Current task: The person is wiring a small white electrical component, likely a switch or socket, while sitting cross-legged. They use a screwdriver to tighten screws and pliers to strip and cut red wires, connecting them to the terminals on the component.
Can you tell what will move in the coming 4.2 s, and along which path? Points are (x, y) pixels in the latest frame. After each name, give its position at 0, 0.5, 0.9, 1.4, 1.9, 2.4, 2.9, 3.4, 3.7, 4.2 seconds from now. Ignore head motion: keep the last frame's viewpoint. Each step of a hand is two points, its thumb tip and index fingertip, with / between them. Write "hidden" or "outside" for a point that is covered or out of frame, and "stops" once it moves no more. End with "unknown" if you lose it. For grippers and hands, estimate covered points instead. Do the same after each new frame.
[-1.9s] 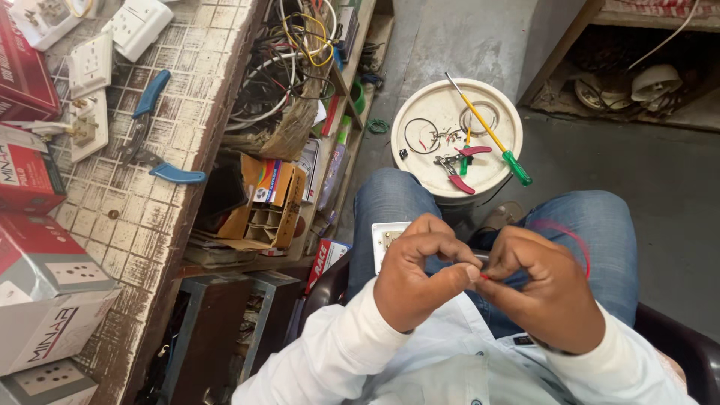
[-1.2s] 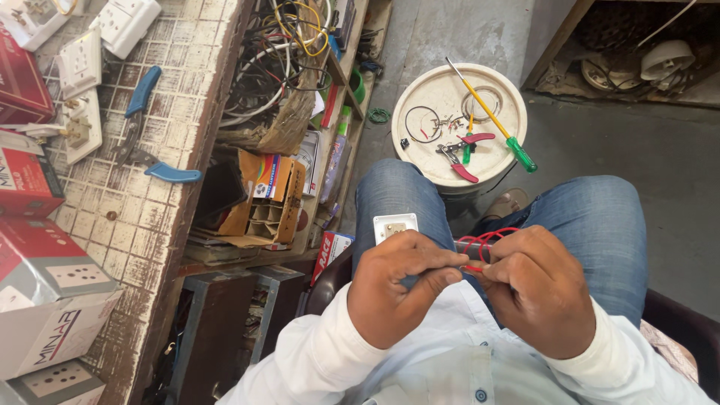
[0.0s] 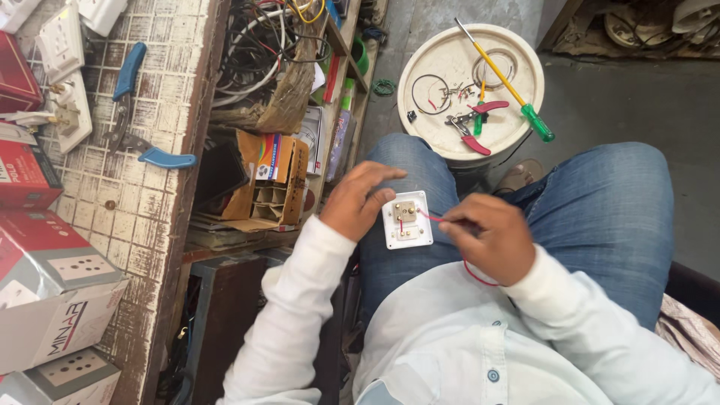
white electrical socket plate: (407, 219) (402, 222) (406, 225) (410, 225) (408, 226) (410, 222) (398, 221) (384, 222) stops
red wire: (459, 242) (419, 229) (414, 231) (413, 234) (415, 235) (464, 230) (458, 223) (446, 228) stops
short green and yellow screwdriver: (479, 110) (479, 110) (479, 110) (479, 110) (479, 110) (479, 110) (468, 95) (471, 130) (332, 217) (304, 231)
left hand: (392, 196)/(401, 179) (388, 223)/(398, 208) (395, 230)/(396, 223) (399, 238)/(393, 227) (394, 238)/(401, 221) (390, 227)/(402, 219) (393, 227)/(396, 214) (388, 218)/(394, 207) stops
right hand: (443, 228)/(445, 221) (427, 234)/(426, 227) (425, 233)/(426, 227) (421, 239)/(432, 234) (422, 240)/(430, 235) (462, 167)/(465, 164) (472, 126)/(473, 118) (545, 119)/(546, 119) (448, 185)/(453, 177) (438, 201)/(437, 192)

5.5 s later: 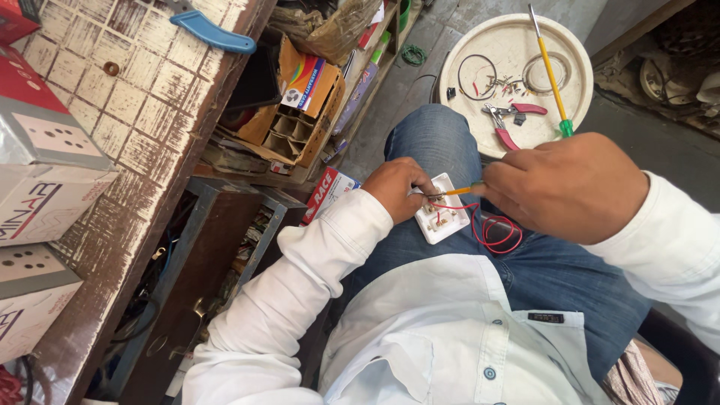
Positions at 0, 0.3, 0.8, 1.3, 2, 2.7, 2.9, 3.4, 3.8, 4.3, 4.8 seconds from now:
white electrical socket plate: (439, 209) (437, 211) (424, 226) (429, 231) (427, 215) (427, 215) (427, 215) (427, 215) (440, 217) (434, 213) (438, 209)
red wire: (481, 227) (478, 230) (482, 208) (453, 202) (417, 181) (419, 183) (420, 181) (460, 257) (479, 216) (474, 197) (472, 188)
short green and yellow screwdriver: (477, 190) (466, 199) (586, 160) (532, 214) (496, 204) (489, 209) (488, 203) (492, 202) (541, 147) (509, 120) (509, 120)
red-handled wire stripper pliers: (506, 120) (506, 120) (506, 120) (506, 120) (506, 120) (506, 120) (506, 120) (506, 120) (506, 120) (496, 122) (538, 94)
left hand: (422, 202)/(434, 195) (421, 201)/(434, 196) (416, 252)/(411, 234) (440, 203)/(428, 198) (406, 202)/(397, 190) (397, 184)/(397, 172) (396, 184)/(396, 170) (432, 203)/(438, 189) (445, 199)/(450, 197) (448, 187)/(444, 184) (446, 180)/(442, 178)
right hand: (491, 209)/(500, 194) (496, 211)/(492, 198) (552, 162)/(550, 160) (466, 224)/(468, 206) (439, 204)/(432, 192) (450, 210)/(451, 204) (449, 210)/(451, 207) (446, 212)/(449, 207) (505, 132)/(503, 139) (494, 146)/(500, 105) (522, 119)/(533, 91)

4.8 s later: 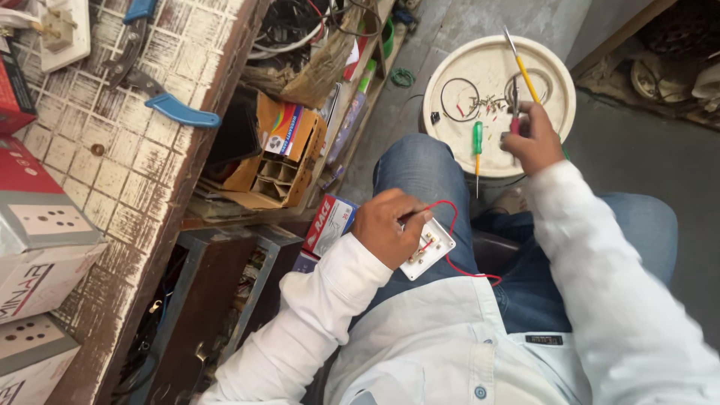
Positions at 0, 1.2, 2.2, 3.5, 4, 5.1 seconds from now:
white electrical socket plate: (422, 246) (417, 256) (417, 256) (417, 256) (417, 256) (441, 256)
red wire: (453, 223) (450, 220) (440, 220) (414, 227) (414, 230) (424, 229)
red-handled wire stripper pliers: (515, 116) (460, 247) (465, 247) (485, 148) (510, 153) (510, 153)
left hand: (427, 217)/(423, 215) (428, 234)/(422, 230) (437, 227)/(440, 219) (418, 202)/(419, 187) (417, 203)/(419, 192) (422, 252)/(422, 232)
right hand: (502, 142)/(512, 112) (478, 284)/(447, 257) (463, 265)/(462, 216) (473, 167)/(492, 139) (437, 226)/(438, 196) (425, 252)/(431, 239)

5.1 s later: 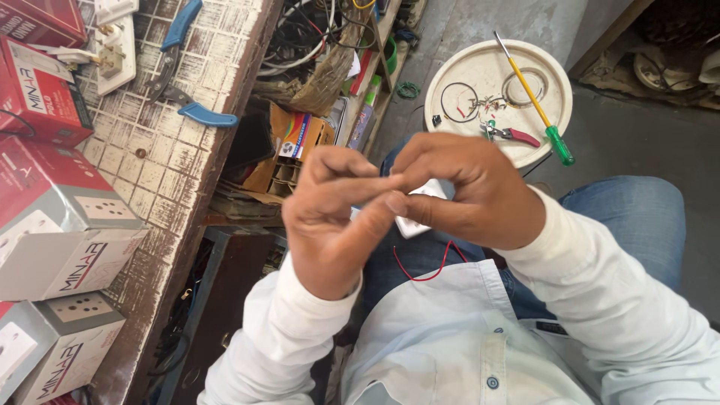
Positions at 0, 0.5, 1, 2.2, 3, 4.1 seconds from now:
white electrical socket plate: (415, 210) (431, 211) (414, 194) (410, 221) stops
red wire: (399, 188) (424, 192) (405, 160) (432, 222) (414, 214) (414, 215)
left hand: (397, 206)/(395, 188) (410, 167)/(401, 151) (386, 164)/(378, 149) (406, 207)/(411, 187) (399, 215)/(404, 202) (401, 213)/(404, 205)
right hand: (402, 209)/(408, 199) (412, 174)/(420, 171) (408, 175)/(413, 164) (432, 205)/(432, 199) (418, 229)/(426, 228) (415, 225)/(426, 226)

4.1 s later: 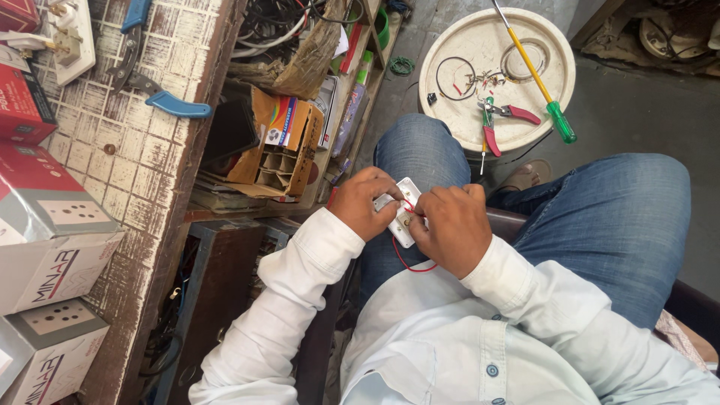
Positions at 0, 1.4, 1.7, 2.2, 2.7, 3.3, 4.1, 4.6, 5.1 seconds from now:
white electrical socket plate: (406, 213) (405, 213) (405, 214) (402, 214) (399, 215) (402, 214) (413, 227) (413, 223) (406, 212)
red wire: (409, 207) (410, 207) (410, 210) (412, 210) (414, 213) (441, 196) (389, 197) (397, 164) (400, 169)
left hand: (396, 206)/(398, 197) (403, 208)/(399, 198) (397, 203)/(400, 186) (399, 210)/(393, 191) (400, 204)/(394, 198) (391, 204)/(391, 198) (400, 236)/(398, 220) (404, 232)/(402, 220) (408, 227)/(396, 219)
right hand: (410, 218)/(422, 219) (413, 220)/(420, 217) (412, 219)/(420, 210) (407, 222)/(416, 212) (407, 222)/(414, 202) (466, 235)/(453, 225) (432, 217)/(423, 200) (412, 182)/(415, 165) (415, 231)/(410, 217)

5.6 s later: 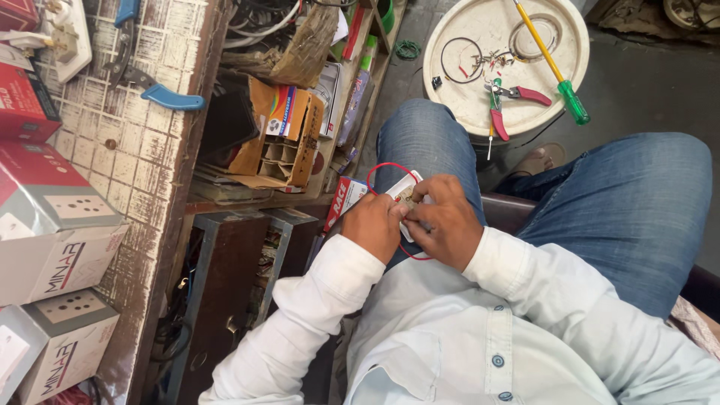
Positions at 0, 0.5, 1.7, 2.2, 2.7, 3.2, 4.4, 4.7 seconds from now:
white electrical socket plate: (407, 204) (413, 203) (424, 201) stops
red wire: (388, 164) (394, 159) (405, 155) (407, 160) (410, 163) (410, 162) (408, 162) (395, 177)
left hand: (403, 206)/(390, 211) (403, 216)/(403, 209) (410, 204)/(418, 204) (413, 213)/(423, 203) (417, 218)/(422, 210) (416, 219)/(422, 208) (418, 221)/(414, 207) (405, 217)/(412, 185)
right hand: (409, 223)/(409, 215) (413, 224)/(412, 214) (426, 216)/(426, 207) (431, 218)/(432, 210) (434, 222)/(433, 213) (431, 221)/(431, 213) (430, 218)/(433, 209) (436, 209)/(436, 201)

